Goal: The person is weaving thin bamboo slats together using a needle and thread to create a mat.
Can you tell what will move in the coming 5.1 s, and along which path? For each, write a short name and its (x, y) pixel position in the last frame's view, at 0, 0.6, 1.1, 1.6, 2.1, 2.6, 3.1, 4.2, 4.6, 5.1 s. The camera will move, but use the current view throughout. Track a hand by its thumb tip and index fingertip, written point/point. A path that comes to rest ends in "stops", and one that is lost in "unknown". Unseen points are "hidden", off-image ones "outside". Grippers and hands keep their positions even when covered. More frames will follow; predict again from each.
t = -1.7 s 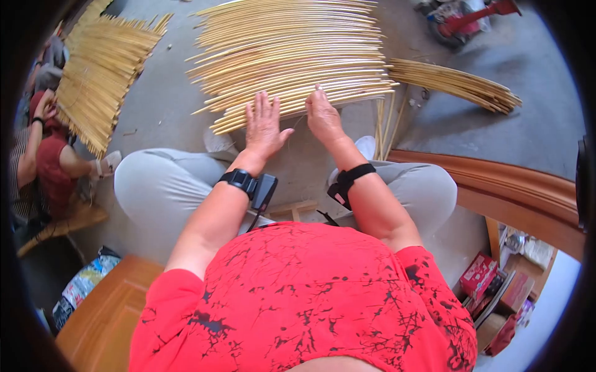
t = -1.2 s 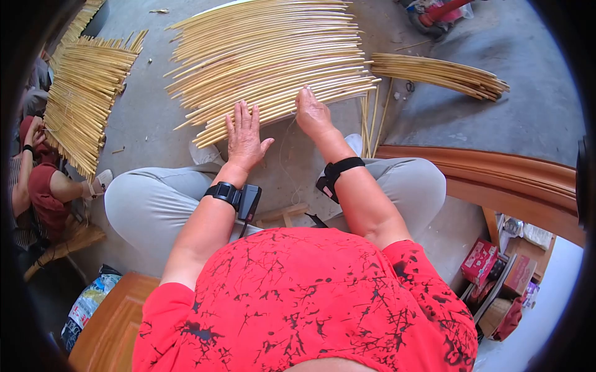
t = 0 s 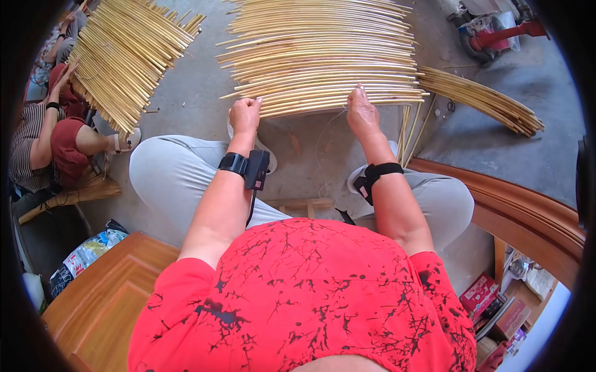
left hand: (260, 97)/(253, 102) (263, 97)/(262, 98) (265, 96)/(262, 100) (264, 96)/(261, 98) (263, 95)/(260, 98) (261, 93)/(258, 96) (257, 97)/(256, 98) (257, 95)/(257, 96) (258, 93)/(259, 95) (286, 95)/(284, 101)

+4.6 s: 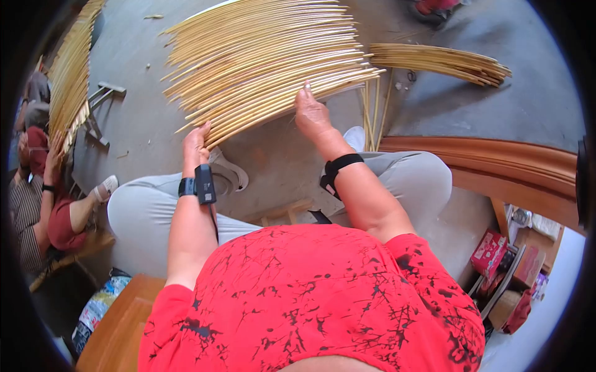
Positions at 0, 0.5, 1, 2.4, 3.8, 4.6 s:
bamboo slat mat: (266, 59) (263, 57) (262, 64) (268, 76) stops
metal needle with thread: hidden hidden (304, 124) (278, 127) (277, 122) (277, 122)
left hand: (209, 118)/(210, 118) (229, 114)/(230, 120) (252, 112)/(262, 121) (265, 112)/(270, 117) stops
right hand: (302, 104)/(301, 94) (298, 102)/(298, 97) (320, 91)/(318, 94) (282, 125)/(281, 129) stops

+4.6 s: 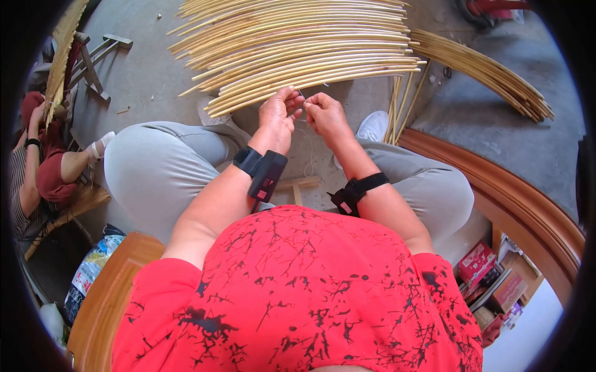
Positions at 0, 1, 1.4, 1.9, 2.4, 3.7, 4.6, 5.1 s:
bamboo slat mat: (298, 44) (299, 41) (299, 42) (299, 42) (299, 43) (299, 43) (293, 42) (287, 37)
right hand: (305, 100)/(305, 103) (301, 101)/(302, 106) (301, 104)/(300, 107) (301, 104)/(301, 107) (300, 104)/(300, 108) (300, 103)/(299, 106) (297, 96)/(297, 100) (295, 87)/(294, 91)

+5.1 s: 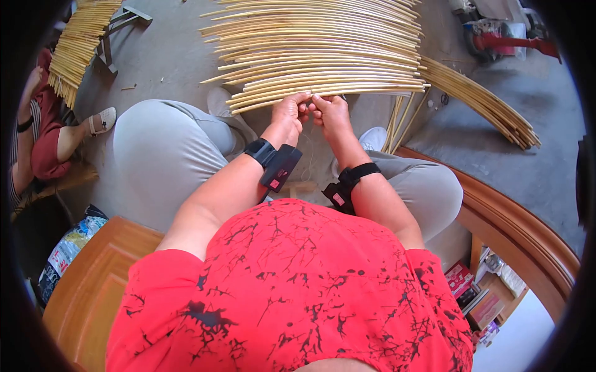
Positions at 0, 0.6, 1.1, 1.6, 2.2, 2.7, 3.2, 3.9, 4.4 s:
bamboo slat mat: (317, 45) (311, 36) (311, 25) (310, 34) (311, 38) (317, 38) (320, 39) (323, 42) (325, 46)
metal needle with thread: (311, 95) (309, 86) (308, 85) (310, 85) hidden hidden hidden (325, 104) (320, 102)
left hand: (308, 90)/(304, 94) (299, 79)/(304, 89) (301, 82)/(302, 89) (303, 83)/(305, 90) (304, 84)/(304, 93) (302, 82)/(304, 93) (301, 80)/(302, 92) (306, 83)/(306, 91) (312, 86)/(309, 92)
right hand: (315, 92)/(314, 96) (309, 82)/(315, 79) (312, 80)/(313, 81) (310, 81)/(316, 82) outside/(371, 1) unknown

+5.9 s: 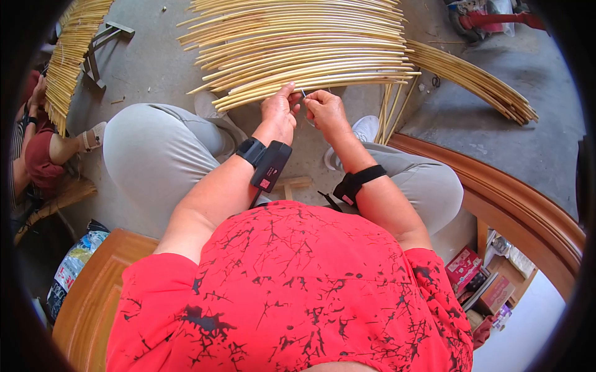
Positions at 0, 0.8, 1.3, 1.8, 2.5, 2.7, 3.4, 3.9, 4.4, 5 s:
bamboo slat mat: (303, 41) (302, 42) (303, 41) (302, 42) (294, 37) (295, 38) (287, 37) (288, 38) (287, 41) (291, 43)
metal needle with thread: (304, 94) (303, 93) (303, 94) (304, 93) (316, 91) (305, 83) hidden hidden (297, 50) hidden
right hand: (306, 98)/(306, 101) (305, 97)/(304, 99) (306, 95)/(304, 99) (304, 91)/(302, 97) (311, 90)/(313, 93) (308, 78)/(314, 75) (296, 77)/(302, 75) (293, 74)/(301, 72) (292, 30)/(295, 36) unknown

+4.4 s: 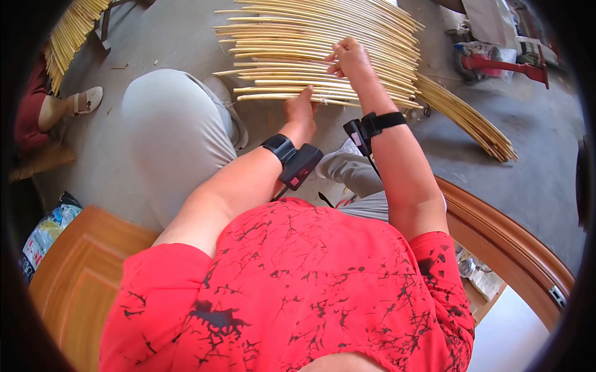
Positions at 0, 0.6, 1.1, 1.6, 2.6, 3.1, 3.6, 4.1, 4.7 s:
bamboo slat mat: (322, 50) (324, 53) (326, 53) (330, 54) (331, 60) stops
metal needle with thread: (332, 61) hidden hidden hidden (316, 107) stops
right hand: (333, 42)/(333, 47) (525, 35)/(521, 27) unknown

